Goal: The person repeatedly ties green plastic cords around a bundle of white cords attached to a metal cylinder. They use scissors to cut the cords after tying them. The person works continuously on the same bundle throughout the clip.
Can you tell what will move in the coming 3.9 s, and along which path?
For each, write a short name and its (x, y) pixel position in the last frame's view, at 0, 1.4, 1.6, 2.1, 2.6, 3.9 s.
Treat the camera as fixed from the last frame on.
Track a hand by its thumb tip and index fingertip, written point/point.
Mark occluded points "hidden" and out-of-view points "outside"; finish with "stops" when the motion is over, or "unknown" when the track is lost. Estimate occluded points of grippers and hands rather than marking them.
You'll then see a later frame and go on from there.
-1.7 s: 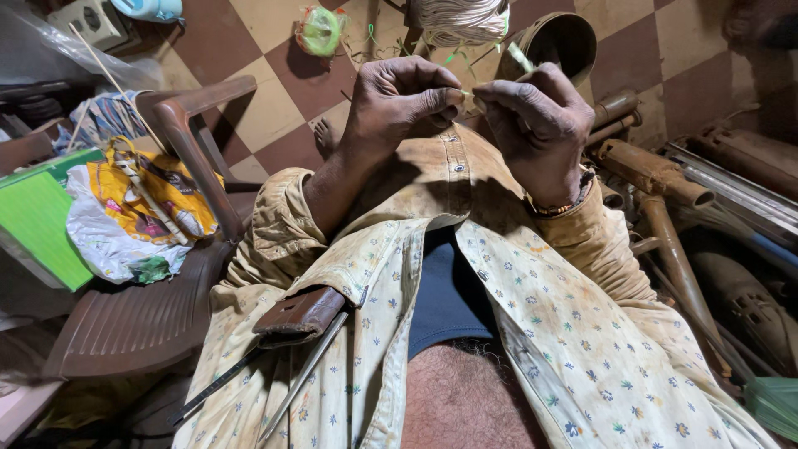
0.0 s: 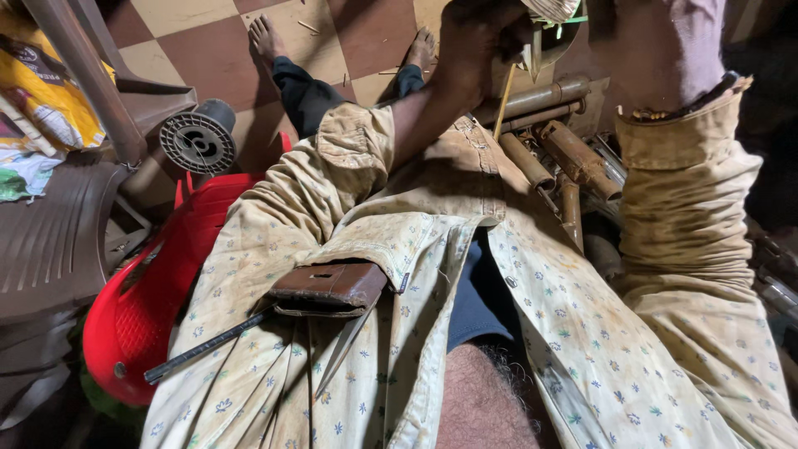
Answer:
green plastic cord: (567, 21) (561, 92) (555, 60) (537, 58) (576, 26) (557, 47)
left hand: outside/(527, 7) (525, 120)/(527, 113) (528, 95)/(531, 98) (535, 78)/(530, 54) (522, 64)/(533, 44) (524, 76)/(524, 76)
right hand: outside (588, 49)/(577, 46) (584, 49)/(573, 50) (568, 57)/(575, 40) (574, 60)/(579, 54) (552, 59)/(565, 17)

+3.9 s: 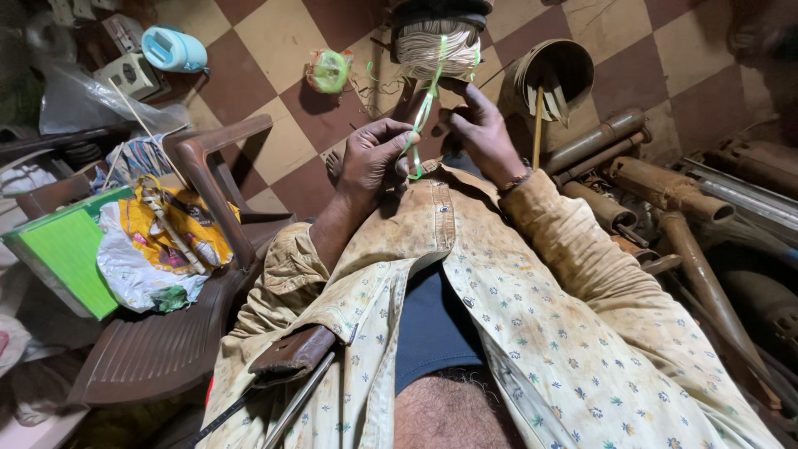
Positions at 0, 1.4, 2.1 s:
green plastic cord: (426, 106) (440, 107) (465, 96)
left hand: (409, 134)/(414, 133) (426, 130)/(419, 131) (423, 87)/(424, 95)
right hand: (450, 111)/(449, 79) (461, 138)/(465, 102) (484, 121)/(473, 122)

